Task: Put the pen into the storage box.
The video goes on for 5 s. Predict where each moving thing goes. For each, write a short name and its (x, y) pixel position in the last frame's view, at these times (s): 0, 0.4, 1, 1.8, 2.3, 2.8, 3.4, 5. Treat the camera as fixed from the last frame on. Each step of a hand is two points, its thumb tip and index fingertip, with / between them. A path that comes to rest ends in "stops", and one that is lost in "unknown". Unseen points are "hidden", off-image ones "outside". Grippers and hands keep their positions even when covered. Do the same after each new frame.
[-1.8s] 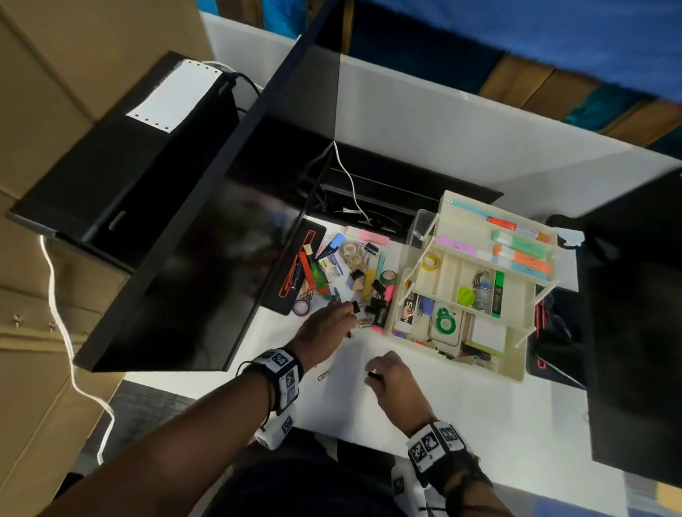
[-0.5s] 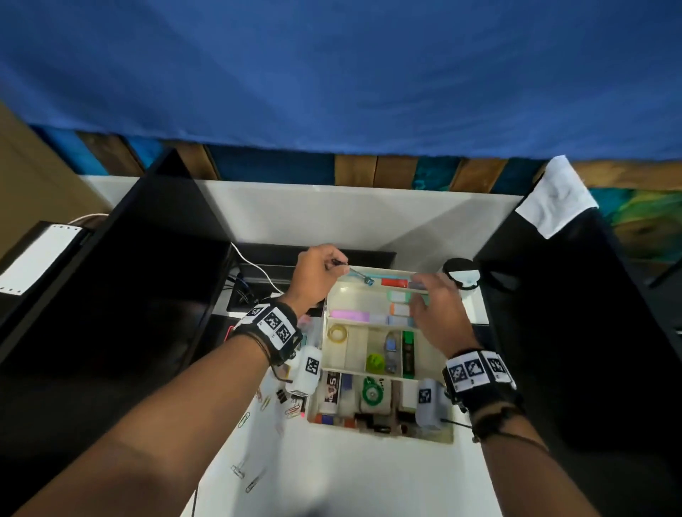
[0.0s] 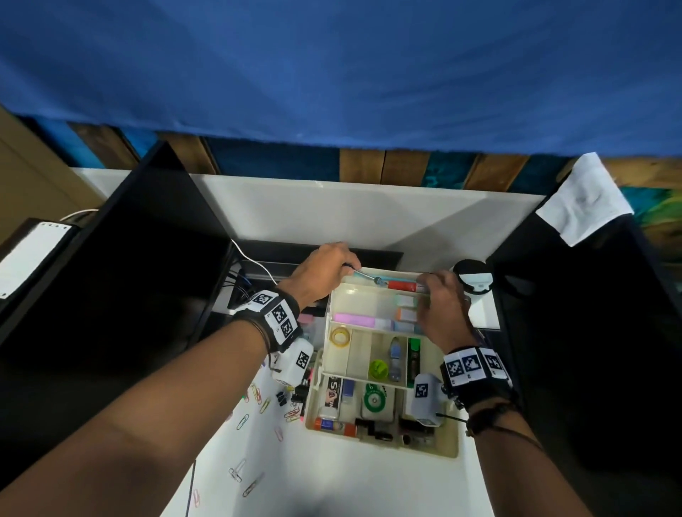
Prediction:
red mini stapler: (209, 372) (209, 372) (209, 372) (209, 372) (209, 372) (209, 372) hidden (218, 440)
black highlighter with blue cap: (247, 340) (247, 340) (247, 340) (247, 340) (247, 340) (247, 340) (247, 340) (234, 393)
small green-handled brush: (205, 378) (205, 378) (205, 378) (205, 378) (205, 378) (205, 378) hidden (225, 434)
bunch of paper clips and binder clips: (284, 391) (284, 391) (284, 391) (284, 391) (284, 391) (284, 391) (277, 395) (269, 444)
left hand: (352, 270)/(358, 271) (353, 282)/(365, 273) (358, 278)/(369, 277) (349, 277)/(359, 279) (271, 303)/(291, 298) (222, 401)/(236, 400) (246, 398)/(232, 354) (224, 451)/(227, 408)
right hand: (423, 300)/(419, 283) (424, 292)/(425, 286) (436, 291)/(425, 289) (446, 301)/(431, 291) (398, 321)/(388, 311) (300, 415)/(306, 389) (280, 408)/(279, 386) (243, 415)/(261, 381)

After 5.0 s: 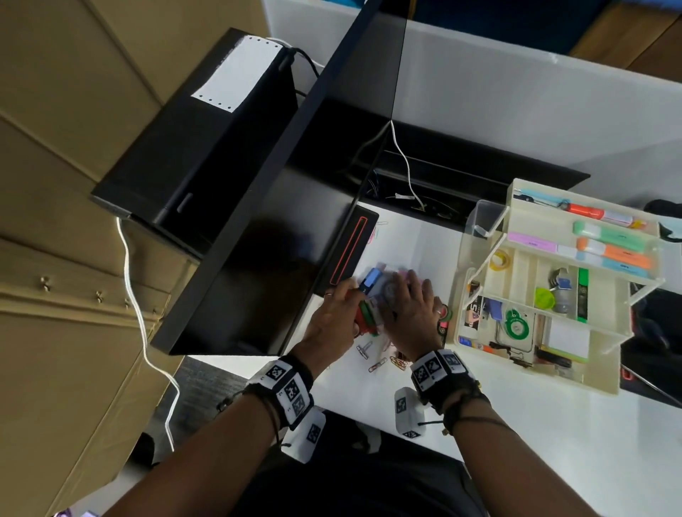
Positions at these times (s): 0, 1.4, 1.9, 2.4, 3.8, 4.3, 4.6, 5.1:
red mini stapler: (361, 318) (532, 341) (537, 342) (533, 350) (508, 319) stops
yellow highlighter: (426, 270) (426, 270) (426, 270) (426, 270) (426, 270) (426, 270) (426, 270) (411, 322)
black highlighter with blue cap: (369, 281) (370, 284) (370, 284) (370, 284) (370, 284) (370, 284) (377, 278) (380, 271)
left hand: (358, 329)/(365, 292) (481, 340)/(491, 332) (517, 333)/(523, 316) (522, 326)/(521, 320) (452, 326)/(464, 317) (357, 299)/(359, 290) (379, 284)/(369, 278) (385, 277)/(376, 271)
right hand: (378, 303)/(394, 277) (542, 339)/(519, 347) (551, 339)/(521, 348) (560, 350)/(558, 329) (510, 319)/(510, 312) (504, 330)/(507, 313) (433, 339)/(429, 328) (398, 327)/(414, 334)

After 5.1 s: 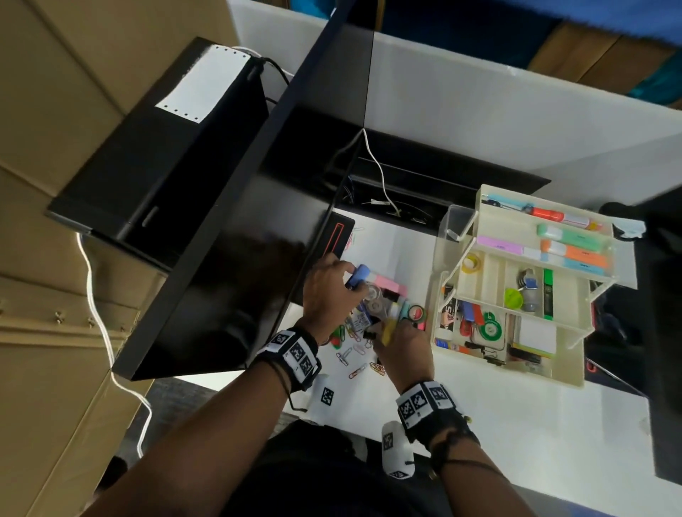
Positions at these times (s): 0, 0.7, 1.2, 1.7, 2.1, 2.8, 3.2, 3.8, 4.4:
yellow highlighter: (389, 326) (391, 318) (522, 272) (619, 254) (592, 255) (496, 207) (483, 233) (493, 235) (504, 236)
black highlighter with blue cap: (357, 277) (368, 271) (445, 230) (522, 214) (515, 217) (473, 204) (457, 216) (530, 240) (558, 284)
left hand: (362, 283)/(353, 278) (373, 276)/(368, 270) (446, 241)/(449, 216) (505, 213)/(521, 205) (493, 207)/(514, 209) (448, 205)/(471, 198) (437, 220)/(456, 206) (510, 244)/(518, 224) (417, 264)/(428, 252)
right hand: (377, 332)/(392, 339) (395, 350)/(395, 346) (547, 305)/(525, 313) (661, 285)/(634, 274) (630, 279)/(612, 272) (515, 200)/(503, 197) (510, 225)/(497, 227) (532, 233)/(525, 237) (565, 288)/(557, 290)

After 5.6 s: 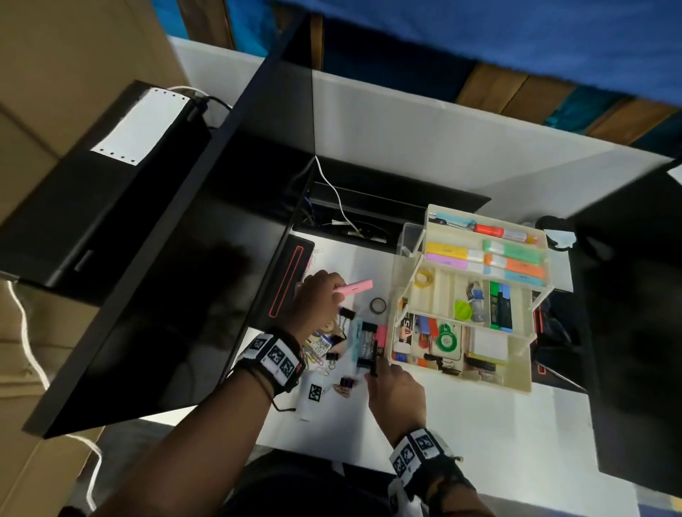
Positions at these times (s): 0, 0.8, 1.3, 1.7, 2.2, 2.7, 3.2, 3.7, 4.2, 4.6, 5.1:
pastel pink highlighter: (353, 288) (357, 267) (475, 228) (471, 241) (473, 243) (467, 238) (457, 237) stops
black highlighter with pink cap: (379, 348) (378, 361) (513, 330) (538, 318) (522, 310) stops
light teal pen: (357, 340) (357, 340) (357, 340) (357, 340) (357, 340) (357, 340) (357, 340) (344, 342) (347, 345) (366, 332) (387, 313)
small green-handled brush: (296, 356) (296, 356) (296, 356) (296, 356) (296, 356) (296, 356) (296, 356) (294, 339) (297, 339) (294, 329) (293, 330)
left hand: (339, 294)/(342, 289) (352, 266)/(343, 250) (477, 236)/(488, 224) (468, 246)/(477, 239) (465, 235)/(479, 235) (443, 235)/(456, 234) (330, 294)/(349, 291) (290, 359)/(300, 351) (308, 356)/(287, 352) (301, 349)/(284, 350) (301, 351)/(286, 347)
right hand: (367, 378)/(376, 367) (380, 392)/(383, 391) (516, 367)/(520, 364) (537, 341)/(545, 345) (532, 326)/(528, 326) (526, 328)/(520, 326) (356, 330)/(358, 321) (338, 333)/(353, 334) (335, 330)/(354, 337) (362, 323)/(372, 303) (394, 300)/(399, 292)

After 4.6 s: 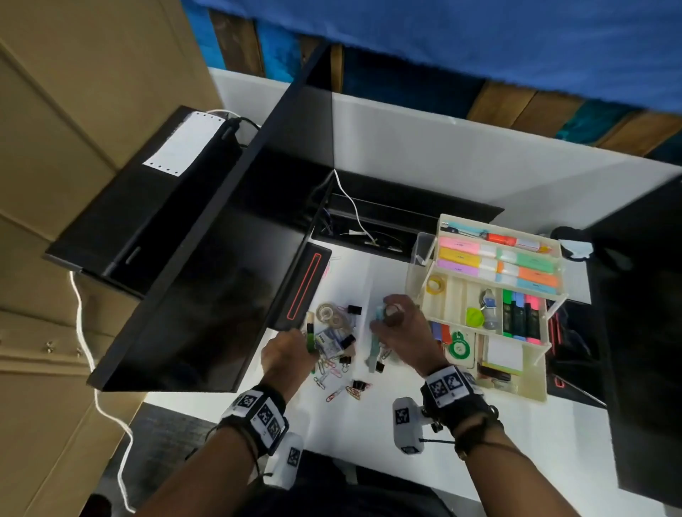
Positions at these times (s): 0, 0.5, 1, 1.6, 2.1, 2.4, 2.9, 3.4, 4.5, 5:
light teal pen: (377, 335) (398, 316) (394, 314) (534, 242) (526, 242) (557, 234) (565, 251) (575, 251) (483, 229) (482, 229)
small green-handled brush: (310, 333) (313, 334) (320, 325) (429, 221) (490, 216) (494, 220) (512, 227) (529, 234) stops
left hand: (316, 350)/(300, 350) (315, 352)/(301, 347) (326, 333)/(306, 338) (399, 243)/(401, 245) (457, 213)/(464, 216) (465, 216)/(472, 215) (514, 232)/(519, 235) (503, 226)/(505, 230) (453, 223)/(458, 222) (466, 225)/(457, 220)
right hand: (374, 326)/(384, 307) (404, 303)/(410, 296) (398, 309)/(406, 308) (544, 256)/(550, 252) (555, 252)/(541, 242) (576, 244)/(567, 236) (581, 262)/(578, 251) (594, 264)/(591, 253) (518, 259)/(521, 243) (491, 252)/(505, 229)

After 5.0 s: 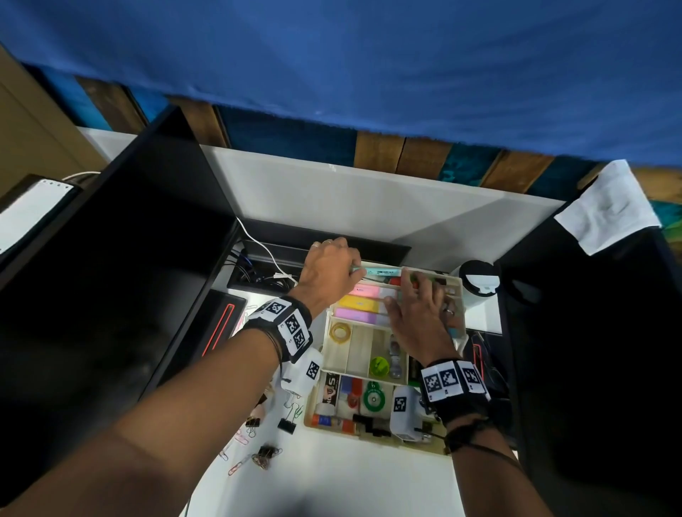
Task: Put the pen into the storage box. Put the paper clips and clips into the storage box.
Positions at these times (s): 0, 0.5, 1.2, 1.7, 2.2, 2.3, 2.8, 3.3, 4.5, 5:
light teal pen: (380, 272) (389, 270) (374, 264) (385, 269) (382, 267) (374, 266) (368, 267) (386, 272) (378, 274) (359, 278)
left hand: (365, 268)/(358, 263) (385, 275)/(386, 261) (364, 262)/(365, 257) (366, 267)/(371, 263) (359, 269)/(369, 266) (352, 268)/(360, 260) (349, 265)/(349, 259) (370, 276)/(372, 272) (378, 280)/(375, 273) (239, 381)/(243, 380)
right hand: (391, 296)/(405, 270) (397, 292)/(409, 275) (412, 295)/(419, 280) (415, 298)/(426, 283) (409, 294)/(419, 272) (400, 293)/(407, 268) (391, 295)/(399, 270) (421, 298)/(432, 287) (397, 293)/(404, 277) (292, 402)/(286, 387)

